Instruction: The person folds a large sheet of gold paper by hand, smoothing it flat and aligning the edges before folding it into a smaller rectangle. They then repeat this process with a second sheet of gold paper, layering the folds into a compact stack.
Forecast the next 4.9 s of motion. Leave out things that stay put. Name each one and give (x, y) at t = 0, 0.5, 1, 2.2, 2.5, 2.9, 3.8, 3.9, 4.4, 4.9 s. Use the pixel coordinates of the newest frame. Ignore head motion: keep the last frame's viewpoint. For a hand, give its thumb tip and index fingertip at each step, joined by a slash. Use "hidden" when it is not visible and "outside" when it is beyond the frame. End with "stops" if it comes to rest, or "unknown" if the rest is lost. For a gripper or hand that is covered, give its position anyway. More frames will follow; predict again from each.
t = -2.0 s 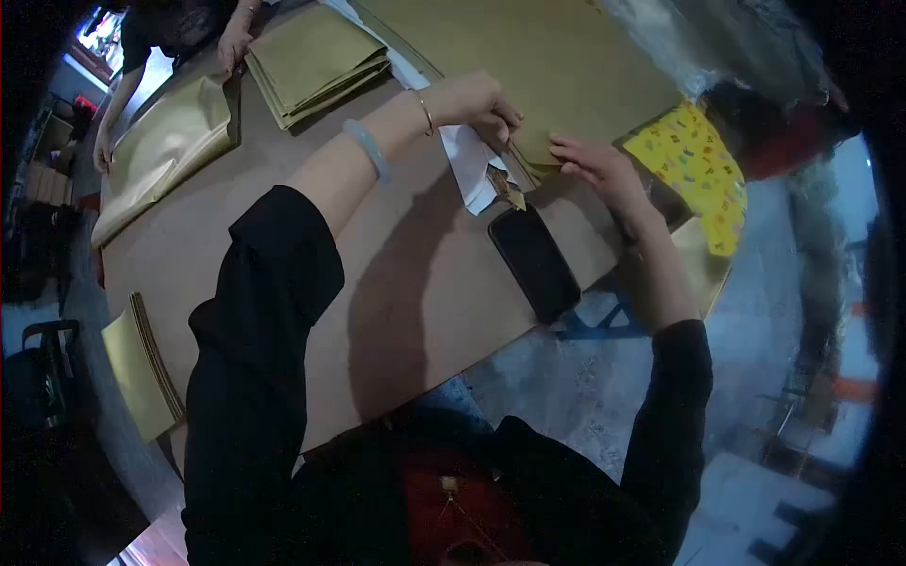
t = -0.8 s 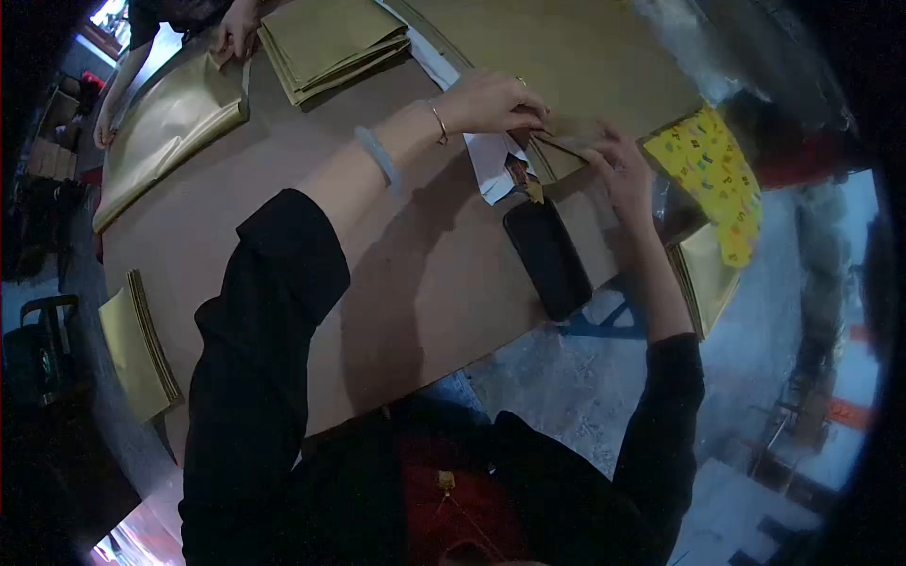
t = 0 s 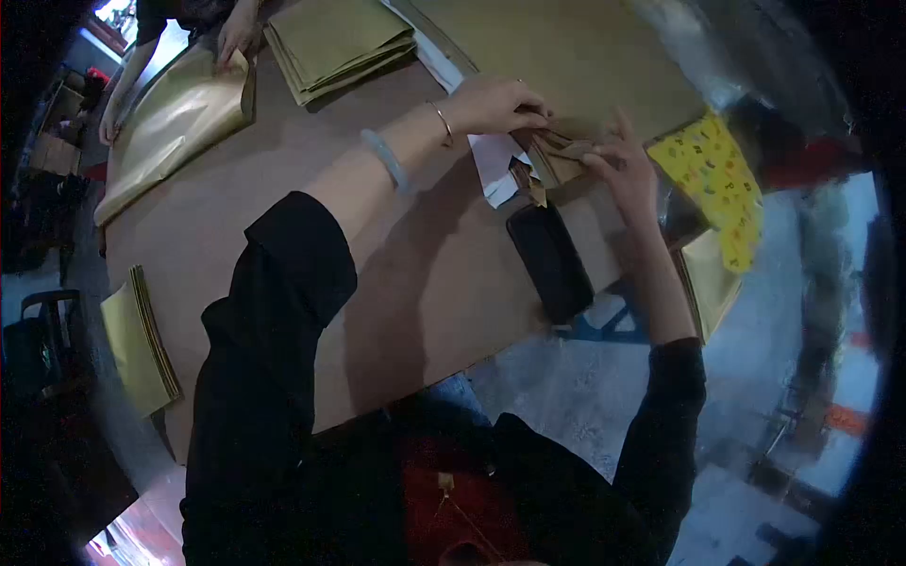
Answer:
large gold paper sheet: (559, 51) (552, 39) (549, 38) outside (408, 63) hidden (133, 357) (163, 317) (181, 254) (183, 237)
left hand: (541, 126)/(541, 117) (543, 127)/(540, 118) (549, 125)/(541, 115) (539, 81)/(594, 68) (288, 418)/(293, 406) unknown
right hand: (587, 157)/(592, 151) (586, 149)/(584, 145) (595, 136)/(595, 134) (668, 176)/(718, 173) (705, 243)/(704, 223) unknown

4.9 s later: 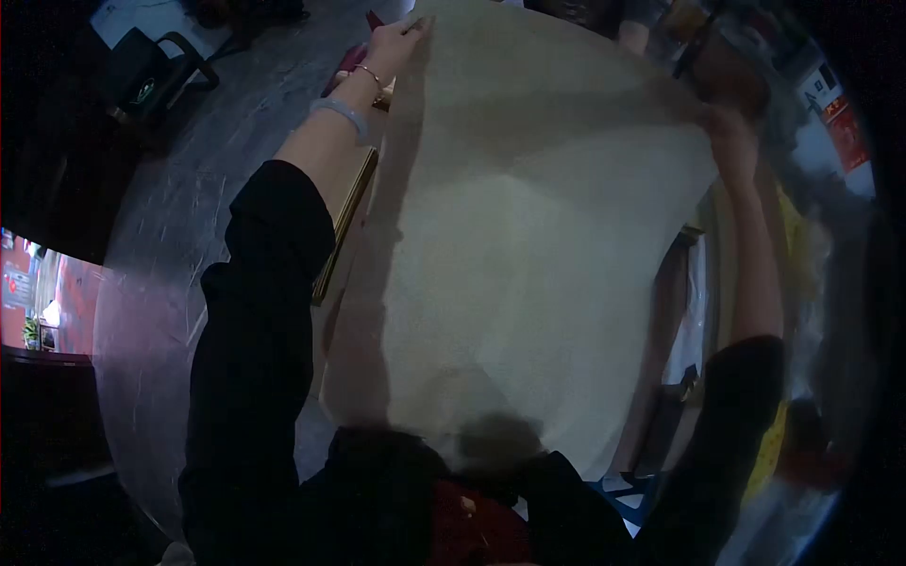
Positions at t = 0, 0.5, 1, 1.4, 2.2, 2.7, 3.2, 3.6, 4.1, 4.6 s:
large gold paper sheet: (531, 219) (537, 249) (547, 277) (516, 350) (493, 379) (507, 380) (518, 382) (519, 371) (536, 362) (512, 331)
left hand: (435, 30)/(420, 32) (525, 315)/(538, 274) (526, 298)/(536, 259) (504, 315)/(509, 273) (325, 385)/(327, 377) (332, 393)/(319, 369) (351, 406)/(333, 373) (429, 450)/(463, 442) (455, 433)/(494, 420) (478, 461)/(494, 417)
right hand: (710, 120)/(704, 105) (706, 129)/(705, 123) (782, 246)/(787, 231) (650, 471)/(651, 461) (587, 479)/(586, 471) (580, 479)/(579, 473) (577, 485)/(577, 476) (579, 480)/(582, 465) (595, 465)/(600, 449) (604, 445)/(612, 423)

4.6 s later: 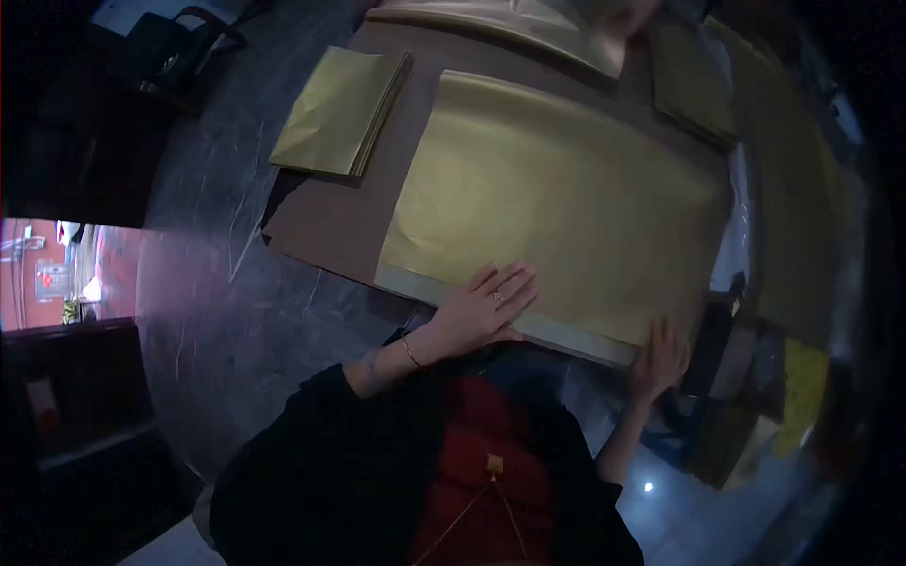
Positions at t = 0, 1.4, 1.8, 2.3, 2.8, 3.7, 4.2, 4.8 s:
large gold paper sheet: (552, 205) (559, 226) (562, 227) (564, 228) (564, 229) (557, 218) (527, 225) (541, 213)
left hand: (518, 343)/(535, 288) (495, 333)/(517, 298) stops
right hand: (650, 347)/(658, 319) (637, 362)/(635, 338) (631, 365)/(630, 341) (632, 364)/(634, 338) (623, 365)/(632, 341) (572, 355)/(565, 335) (563, 344)/(559, 327) (560, 345)/(559, 328)

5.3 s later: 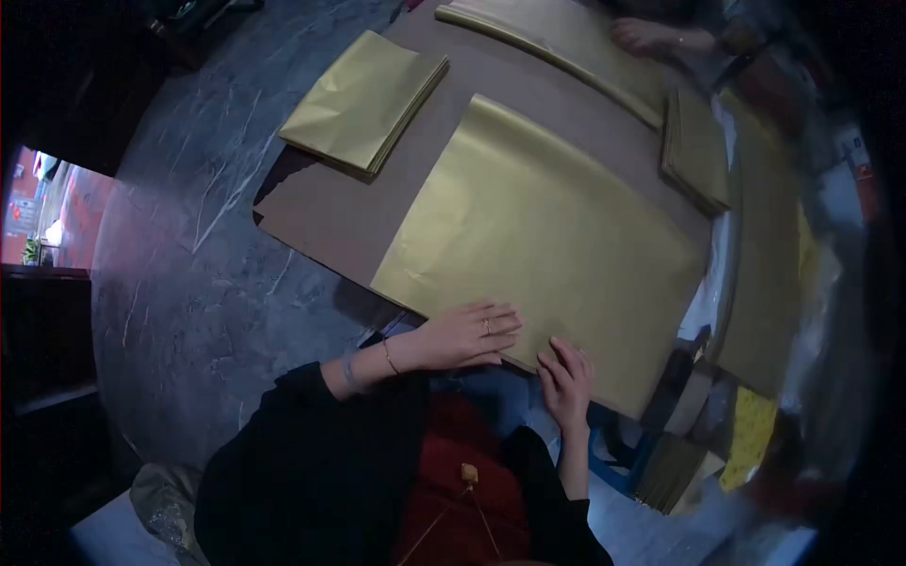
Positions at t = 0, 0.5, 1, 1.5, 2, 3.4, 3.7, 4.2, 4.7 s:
large gold paper sheet: (541, 255) (549, 248) (546, 242) (537, 236) (536, 235) (535, 238) (535, 234) stops
left hand: (496, 362)/(515, 336) (509, 372)/(535, 364) stops
right hand: (542, 371)/(544, 357) (541, 369)/(542, 354) (548, 320)/(553, 295) (583, 226)/(589, 202) (592, 207)/(599, 182) (599, 184)/(612, 165) (574, 210)/(586, 185) (594, 195)/(609, 174) (590, 196)/(608, 177)

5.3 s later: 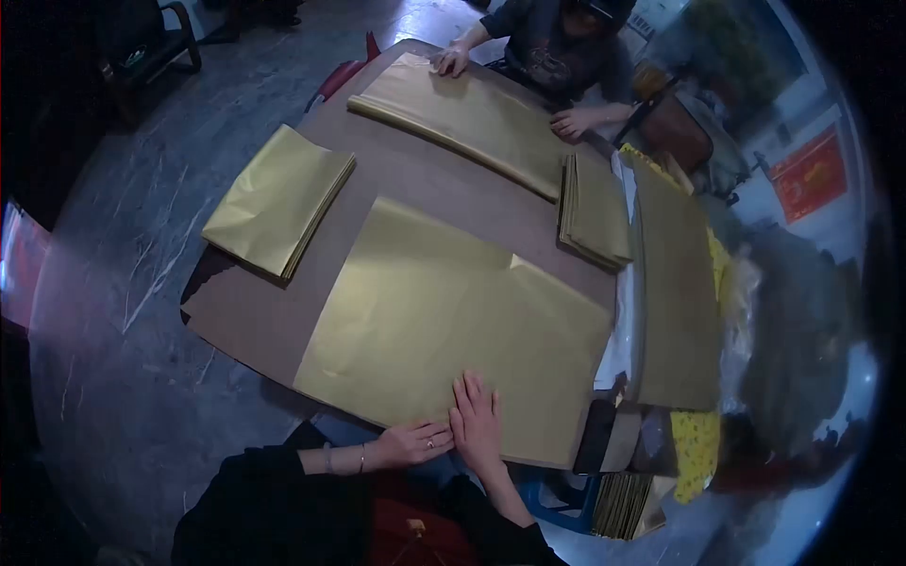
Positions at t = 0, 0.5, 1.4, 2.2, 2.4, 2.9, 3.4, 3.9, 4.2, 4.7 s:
left hand: (434, 449)/(452, 441) (452, 432)/(452, 423) (494, 286)/(495, 256) (423, 237)/(420, 206) (407, 226)/(401, 195) (400, 214)/(376, 181) (439, 250)/(433, 219) stops
right hand: (452, 412)/(457, 380) (450, 414)/(457, 382) (451, 411)/(460, 380) (451, 411)/(462, 379) (451, 412)/(463, 378) (452, 411)/(462, 379) (452, 411)/(462, 379) (454, 339)/(457, 314) (434, 248)/(442, 228) (524, 283)/(533, 264)

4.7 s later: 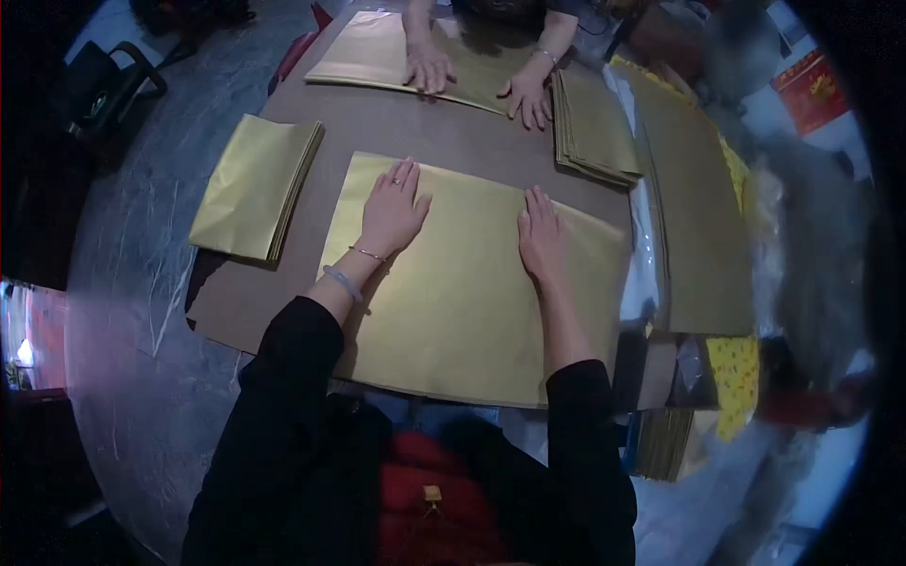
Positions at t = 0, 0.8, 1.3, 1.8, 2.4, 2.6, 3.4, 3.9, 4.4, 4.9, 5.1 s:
large gold paper sheet: (470, 280) (471, 284) (473, 276) (471, 282) (470, 279) (476, 281) (477, 281) (473, 279) (527, 179) (496, 212) (482, 248)
left hand: (427, 195)/(413, 164) (428, 196)/(414, 164) (421, 194)/(394, 159) (409, 185)/(379, 153) (397, 183)/(380, 156) (396, 183)/(378, 155) (396, 184)/(378, 155) (420, 215)/(408, 176) (539, 427)/(561, 373) (487, 391)/(495, 340) (420, 375)/(429, 361)
right hand: (524, 214)/(532, 192) (592, 233)/(609, 218) (592, 230)/(610, 217) (479, 200)/(492, 167) (529, 208)/(541, 187) (600, 234)/(614, 218) (595, 229)/(608, 218) (596, 206)/(604, 204) (661, 169)/(659, 184) (630, 270)/(637, 285) (604, 322)/(603, 338)

